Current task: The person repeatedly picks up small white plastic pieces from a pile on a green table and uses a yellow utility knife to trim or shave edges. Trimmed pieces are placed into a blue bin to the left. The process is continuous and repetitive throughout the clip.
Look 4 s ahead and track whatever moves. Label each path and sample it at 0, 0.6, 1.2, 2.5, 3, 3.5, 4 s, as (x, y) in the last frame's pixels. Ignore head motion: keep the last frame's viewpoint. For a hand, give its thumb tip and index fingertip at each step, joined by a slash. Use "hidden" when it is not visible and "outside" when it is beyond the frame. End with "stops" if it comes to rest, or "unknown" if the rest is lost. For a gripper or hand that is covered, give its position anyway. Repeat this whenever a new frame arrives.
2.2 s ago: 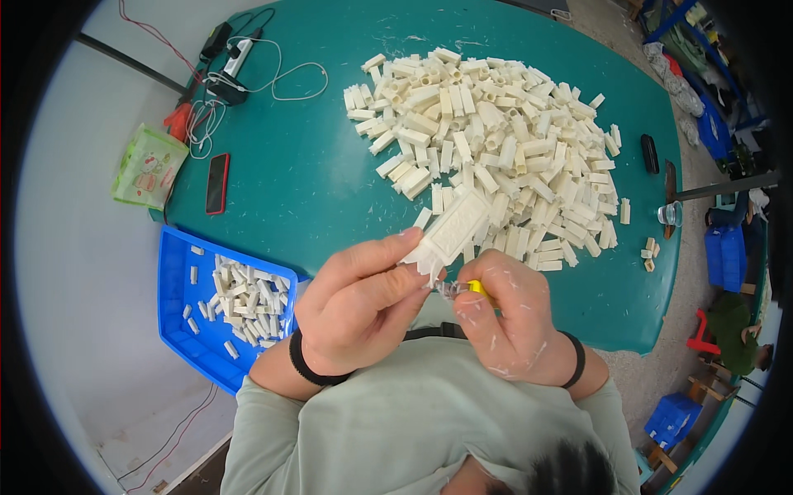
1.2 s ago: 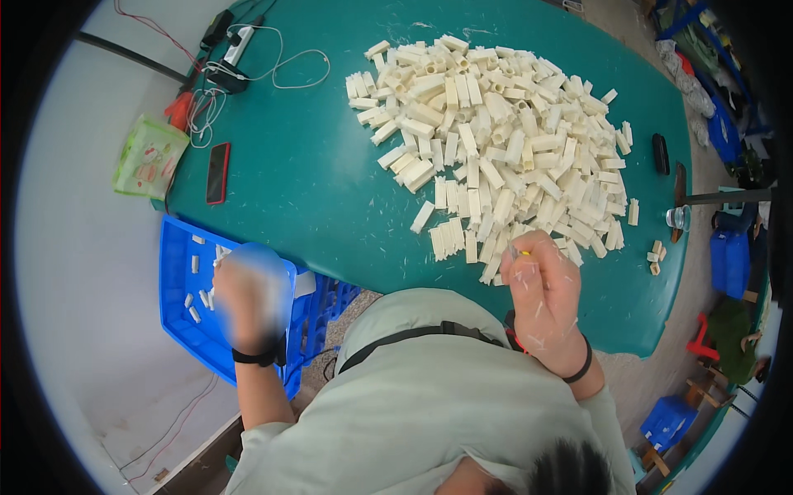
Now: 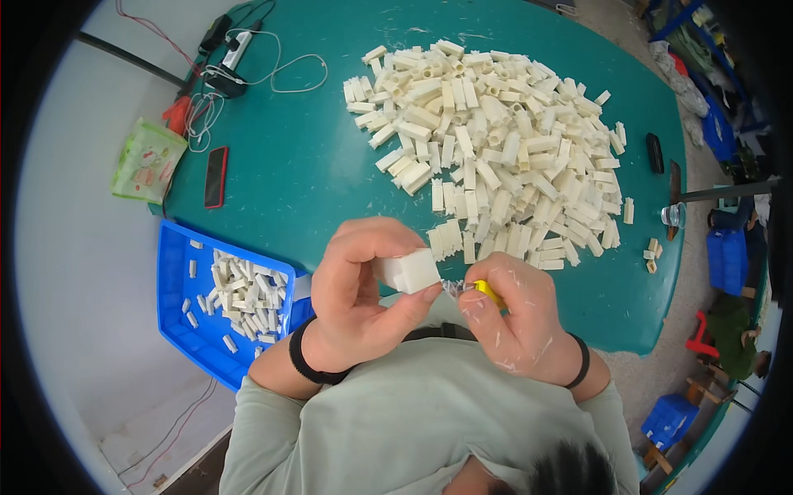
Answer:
yellow utility knife: (482, 287) (485, 297) (488, 302) (490, 311) (496, 298) (496, 296) (484, 313)
white plastic piece: (410, 271) (408, 287) (414, 297) (418, 309) (437, 339) (404, 299) (418, 301)
left hand: (436, 288)/(406, 248) (432, 296)/(396, 264) (431, 306)/(400, 283) (435, 322)/(413, 292) (450, 359)/(452, 337) (440, 329)/(414, 252) (430, 333)/(414, 276)
right hand: (454, 300)/(474, 290) (452, 310)/(480, 298) (451, 318)/(484, 303) (452, 329)/(490, 310) (461, 304)/(494, 291) (463, 309)/(488, 296) (448, 334)/(480, 308)

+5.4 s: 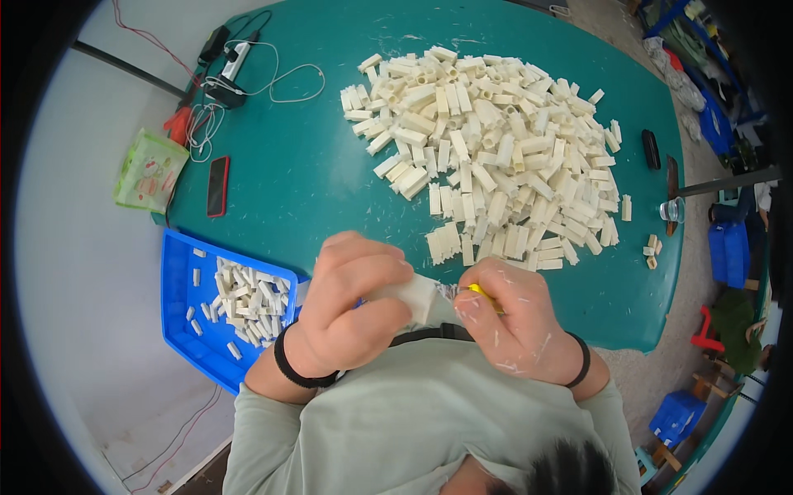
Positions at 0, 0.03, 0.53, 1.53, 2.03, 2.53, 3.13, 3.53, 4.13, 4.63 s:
yellow utility knife: (475, 290) (475, 289) (479, 268) (493, 292) (473, 296) (472, 295) (470, 292) (532, 276) (549, 257) (560, 244)
white plastic piece: (413, 298) (413, 298) (401, 305) (421, 265) (441, 243) (439, 237) (423, 249) (245, 292) hidden hidden
white plastic piece: (435, 247) (435, 247) (435, 247) (435, 247) (435, 247) (435, 247) (435, 247) (435, 247) (439, 243) (545, 208)
left hand: (410, 302)/(401, 307) (410, 302)/(401, 305) (418, 298)/(393, 283) (418, 290)/(402, 240) (416, 281)/(407, 280) (413, 278)/(408, 281) (399, 286)/(390, 290) (251, 290)/(235, 278) (431, 256)/(424, 236) (482, 240)/(480, 208)
right hand: (453, 301)/(470, 300) (452, 301)/(470, 300) (458, 279)/(475, 282) (454, 317)/(476, 289) (441, 311)/(467, 299) (436, 310)/(468, 299) (438, 306)/(465, 290) (520, 282)/(520, 284) (556, 236)/(550, 246) (529, 252)/(534, 237)

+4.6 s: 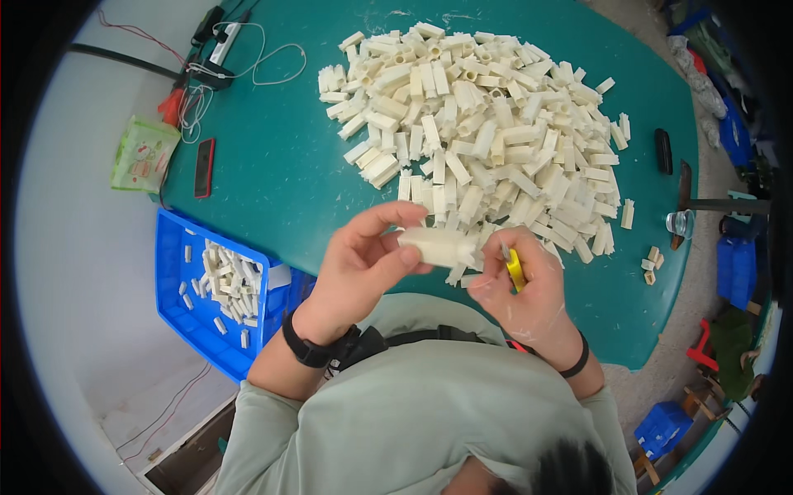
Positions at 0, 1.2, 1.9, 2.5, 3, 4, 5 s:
yellow utility knife: (513, 266) (495, 319) (483, 342) (462, 335) (473, 329) (492, 334) (478, 331)
white plastic piece: (439, 247) (404, 367) (385, 387) (403, 339) (394, 353) (389, 453) (404, 426)
left hand: (417, 253)/(421, 214) (412, 328)/(403, 302) (392, 326)/(386, 319) (395, 319)/(394, 323) (398, 325)/(392, 331) (425, 339)/(424, 286) (425, 344)/(386, 323)
right hand: (470, 273)/(483, 253) (444, 323)/(459, 279) (446, 361)/(467, 322) (426, 351)/(455, 333) (435, 345)/(462, 318) (442, 337)/(448, 286) (445, 350)/(474, 336)

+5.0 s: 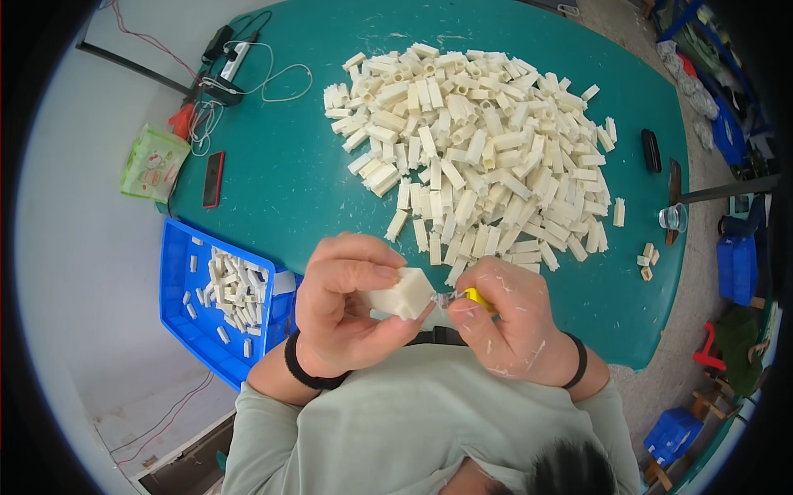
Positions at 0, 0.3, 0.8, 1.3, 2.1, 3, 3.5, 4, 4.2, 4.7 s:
yellow utility knife: (472, 295) (470, 294) (474, 292) (469, 287) (467, 302) (477, 264) (456, 289) (464, 269) hidden hidden
white plastic piece: (400, 293) (400, 297) (401, 295) (397, 296) (395, 306) (398, 342) (396, 293) (371, 291) (303, 248) hidden
left hand: (424, 310)/(388, 277) (420, 315)/(391, 279) (419, 319)/(407, 272) (418, 330)/(402, 283) (410, 332)/(401, 284) (392, 361)/(405, 316) (394, 296)/(387, 284) (386, 299)/(362, 264) (309, 255)/(296, 233) (384, 233)/(375, 216)
right hand: (442, 310)/(469, 302) (438, 305)/(470, 295) (445, 307)/(471, 298) (439, 290)/(469, 284) (439, 320)/(463, 307) (441, 284)/(471, 272) (429, 301)/(454, 300) (435, 269)/(459, 276) (447, 263)/(459, 273) (460, 252)/(468, 262)

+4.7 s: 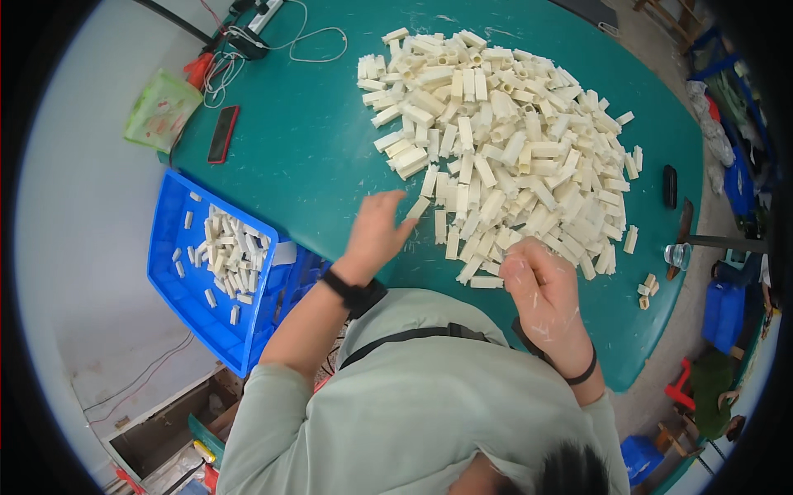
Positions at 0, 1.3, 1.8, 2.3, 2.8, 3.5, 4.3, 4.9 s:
yellow utility knife: hidden (559, 286) (501, 296) (506, 295) (558, 279) (515, 300) (512, 304) (509, 307)
white plastic piece: (418, 210) (502, 260) (482, 225) (478, 230) (498, 271) (437, 275) (437, 288) (435, 297)
left hand: (403, 217)/(398, 199) (453, 293)/(464, 267) (452, 286)/(453, 270) (452, 294)/(453, 281) (453, 315)/(448, 298) (454, 300)/(453, 252) (461, 303)/(440, 265) (460, 316)/(436, 275)
right hand: (506, 261)/(507, 270) (528, 276)/(542, 233) (476, 304)/(489, 293) (473, 300)/(496, 288) (517, 276)/(517, 248) (493, 312)/(499, 291) (482, 313)/(503, 302) (473, 318)/(505, 307)

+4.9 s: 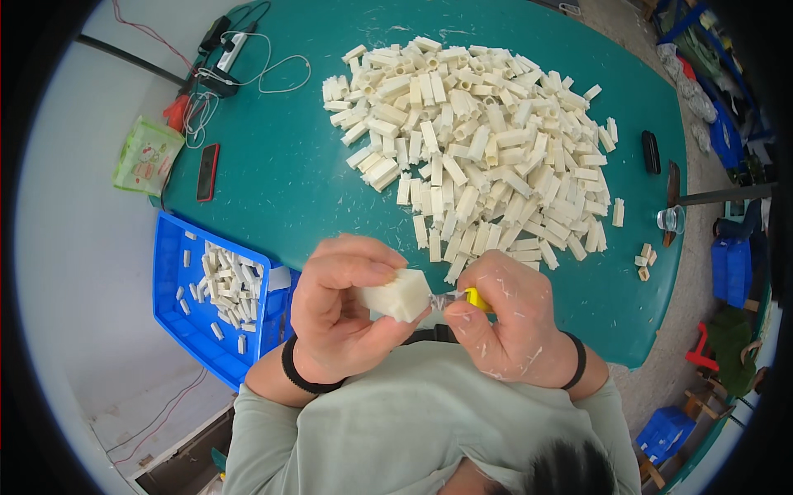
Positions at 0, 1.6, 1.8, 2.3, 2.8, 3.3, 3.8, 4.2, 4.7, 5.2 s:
yellow utility knife: (472, 296) (481, 284) (489, 281) (470, 299) (470, 294) (481, 283) (467, 304) (478, 277) (464, 315) (477, 286)
white plastic piece: (396, 296) (412, 303) (412, 298) (408, 298) (407, 299) (406, 290) (400, 302) (406, 330) (400, 311) (401, 326)
left hand: (425, 311)/(383, 273) (434, 325)/(423, 280) (433, 317)/(416, 275) (422, 310)/(396, 281) (414, 304)/(389, 291) (419, 322)/(403, 270) (417, 341)/(402, 281) (416, 359)/(411, 309) (413, 345)/(404, 289) (411, 370)/(412, 319)
right hand: (435, 310)/(470, 297) (442, 303)/(458, 282) (447, 295)/(462, 273) (444, 317)/(463, 303) (434, 306)/(466, 293) (450, 298)/(475, 290) (435, 324)/(463, 303) (443, 298)/(474, 283) (436, 339)/(463, 315) (446, 299)/(476, 283)

